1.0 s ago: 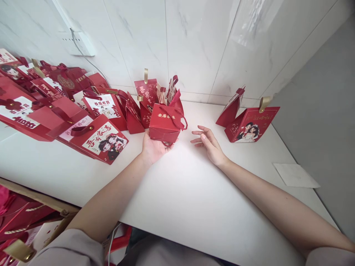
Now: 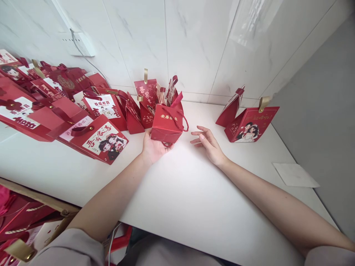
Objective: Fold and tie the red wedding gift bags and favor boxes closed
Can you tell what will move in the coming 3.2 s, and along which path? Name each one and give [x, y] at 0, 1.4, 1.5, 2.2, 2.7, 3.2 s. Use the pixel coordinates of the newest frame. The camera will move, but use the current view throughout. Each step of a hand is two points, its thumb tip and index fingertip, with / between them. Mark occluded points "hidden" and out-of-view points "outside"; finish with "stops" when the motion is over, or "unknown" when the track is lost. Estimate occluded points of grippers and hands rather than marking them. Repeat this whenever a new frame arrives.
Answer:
red square favor box with ribbon bow: [168, 124] [163, 123] [163, 123] [163, 123] [180, 133] [180, 135]
left hand: [155, 127]/[170, 128] [157, 128]/[173, 128] [157, 127]/[174, 128] [156, 125]/[174, 128] [174, 138]/[168, 124] [162, 129]/[160, 124]
right hand: [201, 136]/[198, 128] [199, 136]/[197, 129] [199, 136]/[197, 129] [200, 136]/[197, 129] [211, 129]/[204, 129] [213, 128]/[202, 133]

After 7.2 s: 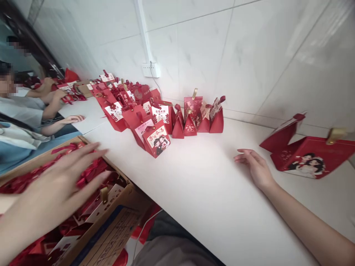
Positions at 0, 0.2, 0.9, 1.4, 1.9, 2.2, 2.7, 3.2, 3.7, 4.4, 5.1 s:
red bride-and-groom gift bag with gold loop: [311, 157] [311, 157] [311, 157] [264, 144] [228, 144] [240, 154] [242, 158] [243, 159] [240, 159] [241, 158] [228, 141]
left hand: [122, 173]/[127, 149] [188, 175]/[199, 163] [222, 150]/[224, 142] [226, 151]/[227, 135] [224, 141]/[225, 138] [232, 154]/[232, 144] [234, 160]/[235, 153] [235, 160]/[235, 153] [233, 160]/[234, 153] [233, 158]/[233, 151] [221, 134]/[224, 136]
right hand: [246, 151]/[240, 152] [242, 152]/[238, 151] outside [300, 138]/[297, 124] [243, 148]/[238, 143] [263, 146]/[278, 132] [273, 136]/[267, 142] [271, 136]/[273, 141] [255, 143]/[262, 152] [260, 140]/[263, 145] [244, 151]/[239, 141]

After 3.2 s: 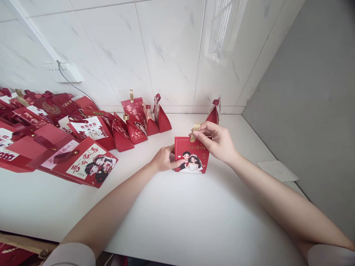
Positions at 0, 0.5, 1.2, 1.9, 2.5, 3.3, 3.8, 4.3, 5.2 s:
red bride-and-groom gift bag with gold loop: [191, 155] [190, 155] [190, 154] [177, 141] [178, 141] [178, 142] [178, 136] [178, 141] [178, 141]
left hand: [183, 160]/[183, 153] [182, 161]/[182, 152] [181, 159]/[181, 151] [165, 139]/[171, 138] [165, 138]/[172, 137] [165, 138]/[171, 137] [187, 156]/[165, 131] [170, 143]/[175, 133] [171, 144]/[174, 132]
right hand: [195, 133]/[200, 136] [188, 142]/[197, 147] [191, 137]/[195, 140] [186, 149]/[182, 140] [188, 149]/[181, 139] [187, 151]/[182, 141] [185, 149]/[185, 135] [184, 157]/[183, 133] [184, 156]/[182, 134]

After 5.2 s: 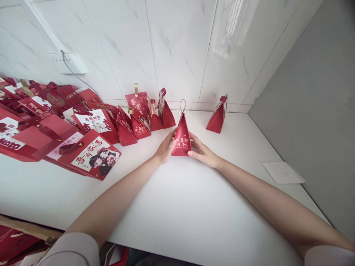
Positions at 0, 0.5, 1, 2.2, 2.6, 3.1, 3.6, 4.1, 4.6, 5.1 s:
left hand: [176, 139]/[179, 128] [175, 140]/[179, 128] [175, 140]/[179, 128] [176, 139]/[179, 128] [175, 140]/[179, 128] [176, 140]/[179, 128] [171, 133]/[178, 133] [173, 135]/[172, 130] [169, 132]/[174, 132] [167, 131]/[174, 131]

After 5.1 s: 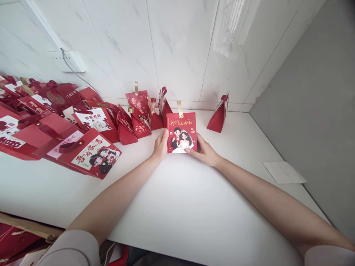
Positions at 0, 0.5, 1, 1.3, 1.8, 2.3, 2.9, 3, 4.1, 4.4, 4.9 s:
red bride-and-groom gift bag with gold loop: [182, 133] [181, 134] [181, 133] [181, 134] [181, 134] [181, 134] [180, 134] [180, 134] [181, 134] [180, 134] [189, 130]
left hand: [167, 130]/[174, 130] [166, 130]/[174, 131] [166, 130]/[174, 131] [166, 130]/[174, 130] [166, 130]/[174, 131] [164, 131]/[173, 132] [164, 131]/[173, 132] [164, 131]/[173, 132] [164, 131]/[173, 132] [164, 131]/[173, 132] [173, 143]/[176, 132]
right hand: [188, 150]/[188, 131] [187, 157]/[188, 131] [187, 157]/[188, 131] [187, 157]/[187, 132] [187, 156]/[187, 132] [188, 157]/[190, 133] [188, 156]/[190, 133] [188, 156]/[190, 133] [188, 156]/[190, 133] [188, 156]/[190, 133] [195, 142]/[194, 133]

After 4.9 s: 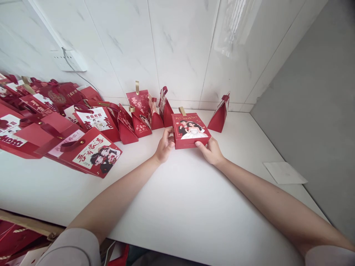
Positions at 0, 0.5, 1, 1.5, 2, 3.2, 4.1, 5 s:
red bride-and-groom gift bag with gold loop: [190, 130] [189, 133] [186, 124] [183, 131] [182, 137] [187, 134] [184, 131] [183, 131]
left hand: [174, 142]/[177, 132] [175, 136]/[176, 133] [175, 134]/[172, 129] [178, 141]/[181, 129] [169, 130]/[191, 138] [189, 151]/[176, 123] [181, 141]/[177, 124] [172, 140]/[180, 126]
right hand: [196, 142]/[195, 133] [202, 137]/[199, 147] [200, 138]/[197, 126] [195, 149]/[187, 139] [191, 150]/[196, 128] [193, 148]/[194, 128] [202, 140]/[210, 121] [208, 136]/[207, 132]

